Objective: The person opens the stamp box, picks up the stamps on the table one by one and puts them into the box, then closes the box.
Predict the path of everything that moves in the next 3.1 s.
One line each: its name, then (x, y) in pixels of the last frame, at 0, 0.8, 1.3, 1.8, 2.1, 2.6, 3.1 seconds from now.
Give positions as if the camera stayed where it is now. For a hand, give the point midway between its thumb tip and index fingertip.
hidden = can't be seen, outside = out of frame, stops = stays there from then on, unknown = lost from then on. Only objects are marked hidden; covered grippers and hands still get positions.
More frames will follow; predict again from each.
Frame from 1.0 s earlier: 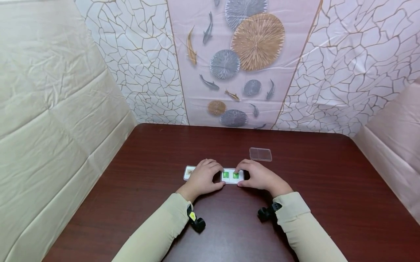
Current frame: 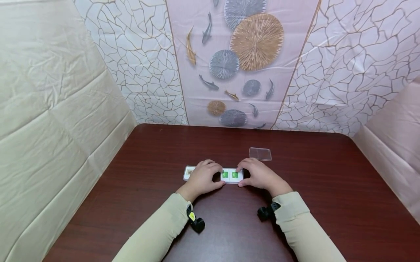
clear plastic box lid: (260, 154) (260, 154) (261, 154) (264, 165) (263, 174) (265, 179) (265, 180)
left hand: (228, 176) (244, 176) (256, 178) stops
right hand: (242, 178) (268, 155) (269, 155) (273, 166) (273, 175) (274, 180) (273, 181)

